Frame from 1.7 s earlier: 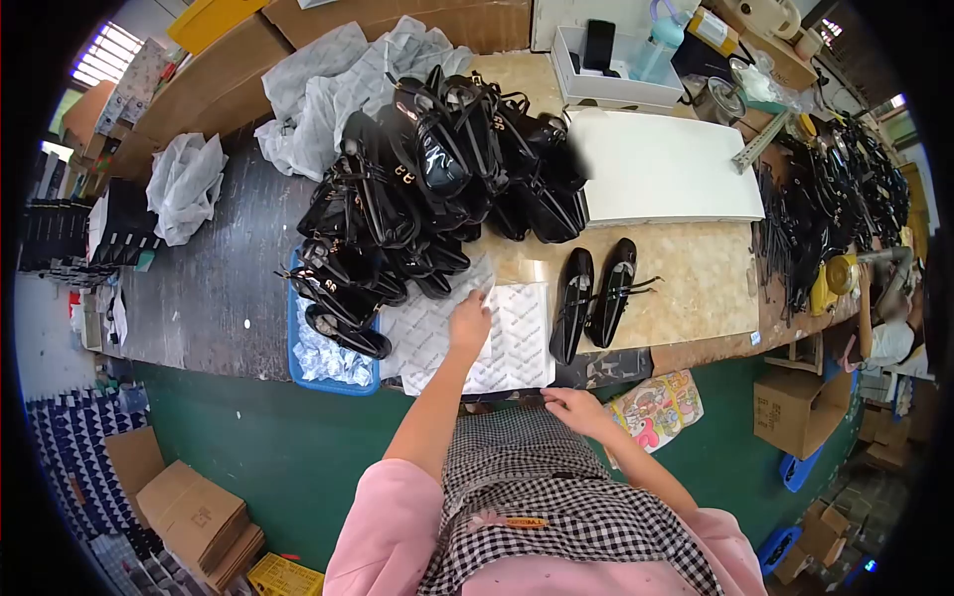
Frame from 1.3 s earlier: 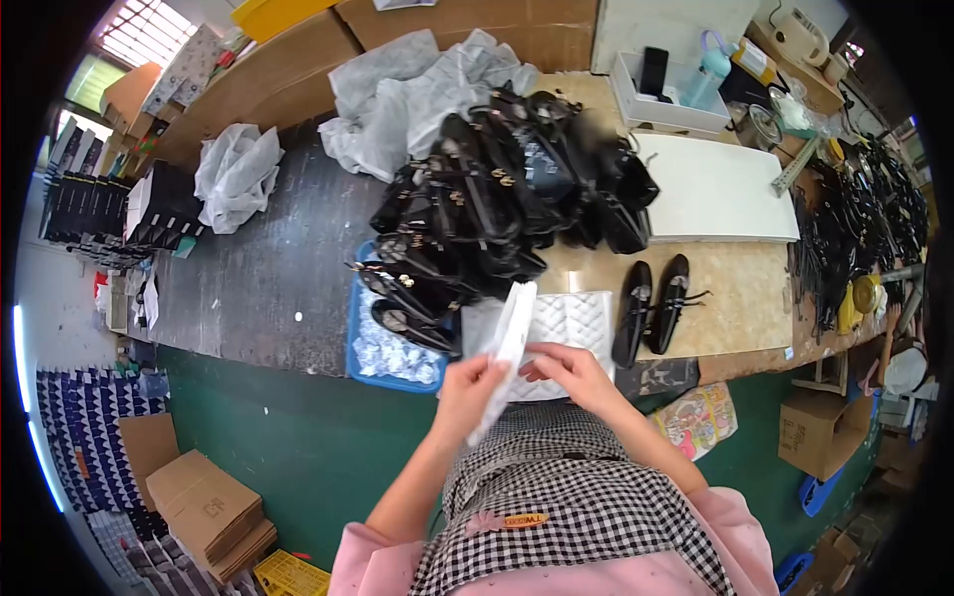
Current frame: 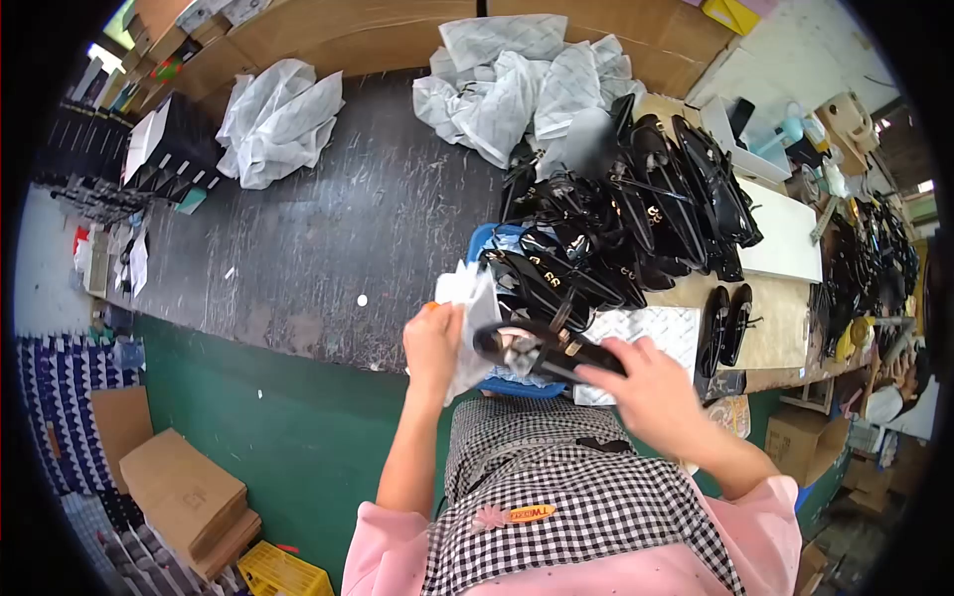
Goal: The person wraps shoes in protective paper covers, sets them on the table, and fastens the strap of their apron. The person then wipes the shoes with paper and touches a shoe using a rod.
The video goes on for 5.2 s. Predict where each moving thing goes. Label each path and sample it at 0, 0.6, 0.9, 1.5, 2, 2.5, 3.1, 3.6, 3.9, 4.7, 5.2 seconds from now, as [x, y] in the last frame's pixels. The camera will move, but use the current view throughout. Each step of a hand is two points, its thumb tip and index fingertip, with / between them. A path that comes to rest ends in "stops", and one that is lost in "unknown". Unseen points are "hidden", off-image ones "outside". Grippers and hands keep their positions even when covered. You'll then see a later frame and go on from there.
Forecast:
bunch of white paper shoe covers: [468, 325] [506, 338] [536, 338] [336, 351] [417, 301] [400, 301] [434, 299] [417, 220] [449, 277] [404, 206] [326, 175]
black patent shoe: hidden [684, 206] [677, 209] [266, 144] [349, 117] stops
black patent shoe: hidden hidden hidden hidden [624, 197] [382, 258] [295, 84] hidden hidden hidden hidden
black patent shoe: hidden hidden hidden hidden hidden hidden [635, 240] [520, 87] [532, 49] stops
black patent shoe: hidden hidden hidden hidden hidden hidden hidden hidden hidden [502, 264] [318, 72]
left hand: [461, 308]/[453, 314] [462, 312]/[466, 332] [520, 306]/[511, 311] [283, 348]/[298, 366] [402, 282]/[398, 288] [408, 339]/[410, 355] [427, 278]/[421, 281] [410, 271]/[406, 292] [430, 268]/[434, 294] [416, 205]/[411, 219] [316, 189]/[321, 206]
right hand: [618, 385]/[587, 365] [598, 307]/[600, 297] [694, 256]/[703, 213] [304, 349]/[307, 341] [649, 230]/[656, 194] [395, 278]/[396, 251] [615, 286]/[631, 257] [457, 248]/[449, 231] [474, 278]/[473, 286] [527, 254]/[504, 215] [327, 190]/[337, 196]

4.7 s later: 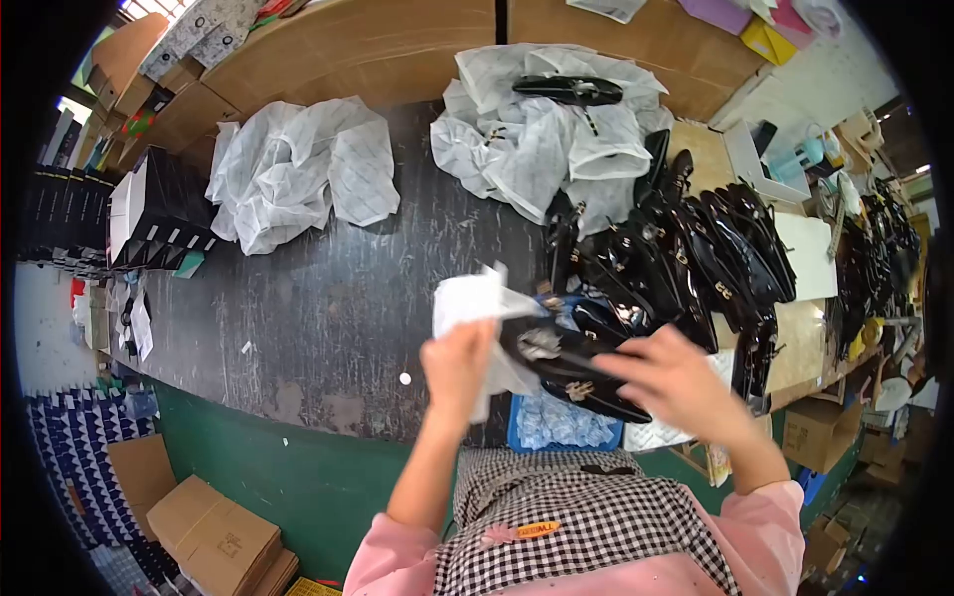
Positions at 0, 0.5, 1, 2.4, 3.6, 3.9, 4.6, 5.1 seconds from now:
bunch of white paper shoe covers: [474, 325] [372, 304] [419, 279] [423, 282] [536, 341] [454, 286] [469, 342] [552, 336]
black patent shoe: [566, 355] [315, 120] [343, 117] stops
black patent shoe: hidden hidden hidden hidden [573, 401] [523, 427] hidden hidden
left hand: [489, 325]/[483, 338] [357, 301]/[367, 322] [361, 260]/[374, 278] [367, 247]/[384, 244] [575, 450]/[576, 445] [407, 452]/[415, 456] [522, 454]/[524, 468] [622, 432]/[623, 417]
right hand: [628, 396]/[608, 361] [373, 307]/[384, 308] [449, 201]/[449, 210] [495, 156]/[489, 157] [578, 409]/[565, 394] [529, 426]/[522, 389] [547, 470]/[543, 454] [636, 445]/[632, 422]

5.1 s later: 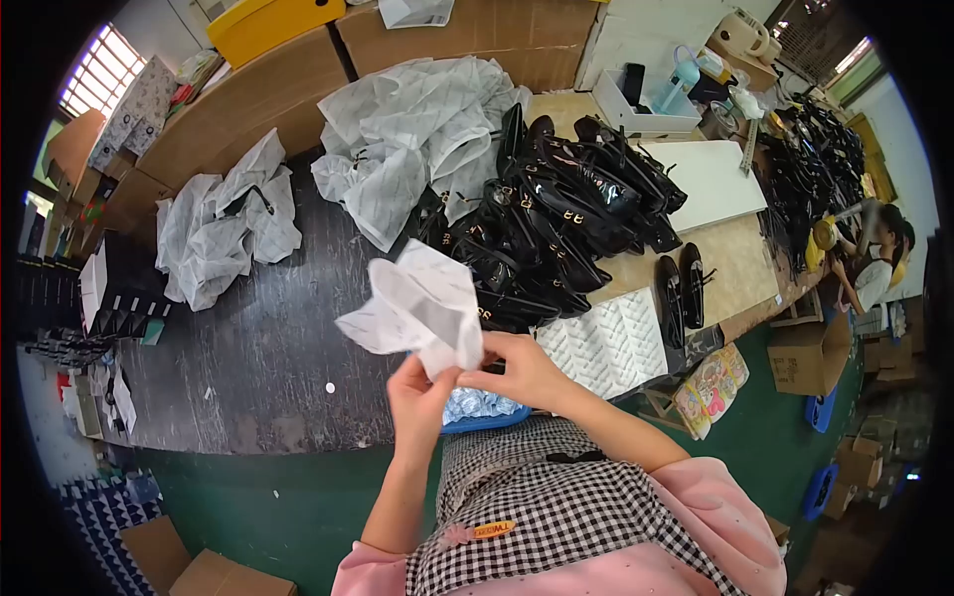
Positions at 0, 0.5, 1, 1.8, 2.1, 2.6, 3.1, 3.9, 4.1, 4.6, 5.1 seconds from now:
bunch of white paper shoe covers: [422, 310] [372, 378] [402, 308] [386, 161] [386, 161] [386, 161] hidden hidden hidden hidden hidden
bunch of white paper shoe covers: hidden hidden hidden hidden hidden hidden hidden [604, 345] [636, 327] [627, 340] [438, 409]
black patent shoe: [593, 179] [593, 179] [590, 148] [405, 155] [394, 174] [394, 174] hidden hidden hidden hidden hidden
black patent shoe: [511, 137] [511, 137] [511, 137] [511, 137] [517, 133] [477, 263] [479, 288] hidden hidden hidden hidden
black patent shoe: hidden [432, 232] [432, 232] [432, 232] [432, 232] [432, 232] [435, 224] [500, 246] [494, 266] [494, 266] hidden
left hand: [453, 365]/[452, 351] [358, 405]/[367, 416] [345, 285]/[344, 275] [363, 356]/[357, 338] [367, 364]/[363, 354] [393, 364]/[393, 347] [441, 250]/[419, 232] [571, 265]/[561, 237] [657, 336]/[640, 330] [627, 330]/[629, 340] [386, 482]/[402, 465]
right hand: [464, 373]/[461, 353] [520, 324]/[516, 310] [639, 207]/[626, 170] [441, 146]/[441, 130] [503, 123]/[515, 123] [501, 274]/[498, 276] [601, 442]/[596, 425] [653, 363]/[661, 346] [656, 367]/[661, 341] [674, 364]/[675, 343] [606, 380]/[590, 373]

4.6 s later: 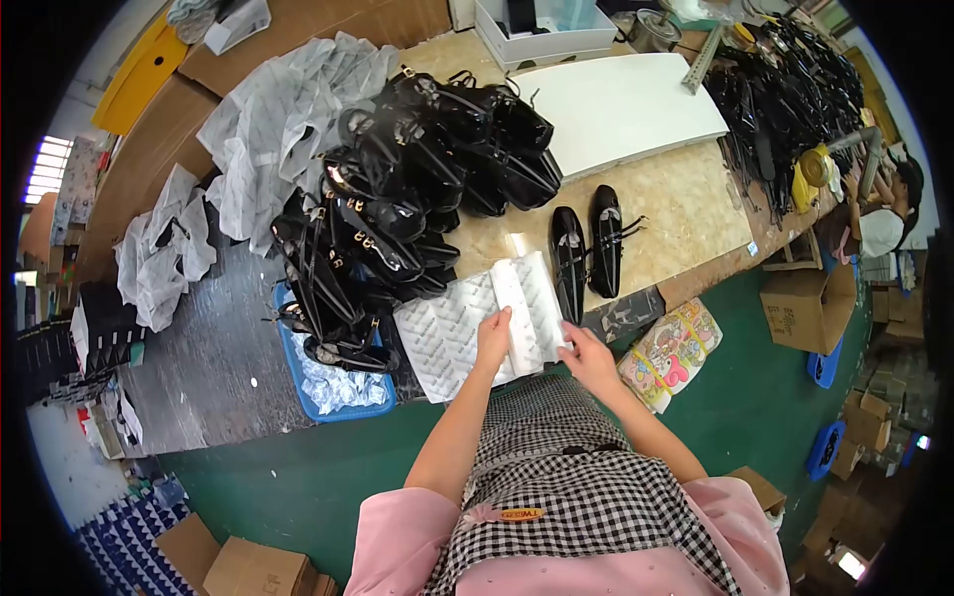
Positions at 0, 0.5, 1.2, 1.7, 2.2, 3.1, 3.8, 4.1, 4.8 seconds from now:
bunch of white paper shoe covers: [517, 316] [279, 411] [277, 383] [244, 379] [266, 393] [269, 437] [278, 394] [272, 400] [281, 372]
black patent shoe: [352, 355] [352, 355] [352, 355] [352, 355] [352, 355] [340, 352] [324, 398] hidden hidden
black patent shoe: hidden hidden [290, 287] [227, 271] hidden hidden hidden hidden hidden
black patent shoe: hidden hidden hidden hidden [264, 320] [111, 289] hidden hidden hidden
black patent shoe: hidden hidden hidden hidden [293, 334] [293, 334] [293, 334] [293, 334] [330, 381]
left hand: [506, 306]/[516, 317] [209, 475]/[219, 464] [236, 391]/[233, 385] [231, 417]/[234, 424] [228, 404]/[231, 402] [221, 444]/[229, 445] [297, 441]/[296, 447] [242, 415]/[253, 422] [285, 409]/[285, 405]
right hand: [560, 351]/[566, 324] [384, 398]/[375, 387] [327, 335]/[316, 302] [240, 321]/[245, 306] [285, 343]/[283, 304] [331, 365]/[314, 345] [267, 391]/[273, 380] [263, 415]/[264, 410] [313, 407]/[313, 386]

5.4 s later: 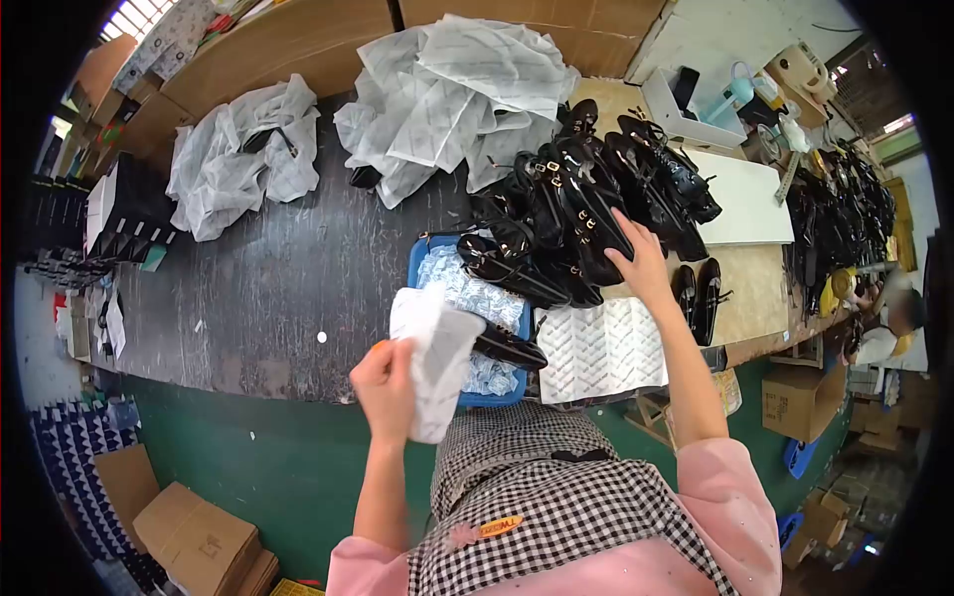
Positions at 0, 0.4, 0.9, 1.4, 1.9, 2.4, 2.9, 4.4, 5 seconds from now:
bunch of white paper shoe covers: [432, 358] [421, 346] [334, 400] [403, 355] [328, 389] [391, 355] [401, 347] [377, 399] [328, 419]
black patent shoe: [593, 209] [480, 376] hidden hidden hidden hidden hidden hidden hidden
black patent shoe: hidden hidden hidden [489, 327] [208, 193] [208, 193] [208, 193] [208, 193] hidden
black patent shoe: hidden hidden hidden hidden hidden [506, 273] [459, 91] hidden hidden
black patent shoe: hidden hidden hidden hidden [507, 274] [507, 274] [507, 274] [490, 272] [258, 298]
left hand: [400, 344]/[403, 359] [460, 383]/[455, 390] [286, 408]/[306, 415] [393, 342]/[391, 347] [309, 409]/[323, 418] [374, 344]/[371, 350] [387, 351]/[389, 363] [340, 395]/[348, 408] [311, 438]/[324, 461]
right hand: [624, 249]/[629, 218] [494, 391]/[476, 366] [406, 359]/[405, 347] [586, 360]/[567, 349] [337, 410]/[335, 398] [564, 308]/[549, 270] [414, 330]/[402, 303] [527, 304]/[526, 286] [325, 362]/[309, 343]

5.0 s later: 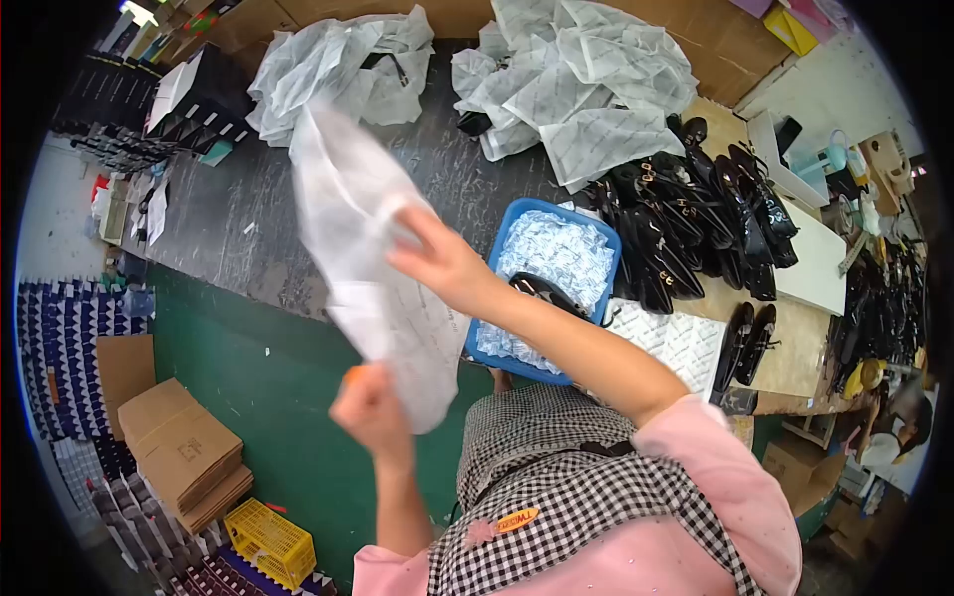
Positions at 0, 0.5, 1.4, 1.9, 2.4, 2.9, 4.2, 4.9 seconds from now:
bunch of white paper shoe covers: [402, 350] [450, 347] [528, 318] [548, 270] [578, 275] [549, 262] hidden hidden
bunch of white paper shoe covers: hidden hidden [663, 355] [663, 355] [663, 355] [663, 355] [682, 360] [529, 308]
black patent shoe: [358, 201] [321, 72] hidden hidden hidden hidden hidden hidden
black patent shoe: hidden hidden hidden [656, 315] [663, 28] hidden hidden hidden
left hand: [378, 366]/[382, 395] [426, 331]/[426, 343] [476, 298]/[480, 319] [574, 274]/[565, 282] [559, 277]/[554, 306] [593, 252]/[587, 249] [698, 347]/[692, 357] [532, 310]/[541, 333]
right hand: [415, 288]/[400, 264] [591, 357]/[580, 318] [706, 264]/[709, 260] [689, 364]/[687, 340] [617, 296]/[613, 289] [769, 279]/[768, 255] [695, 397]/[706, 380] [665, 329]/[660, 306]

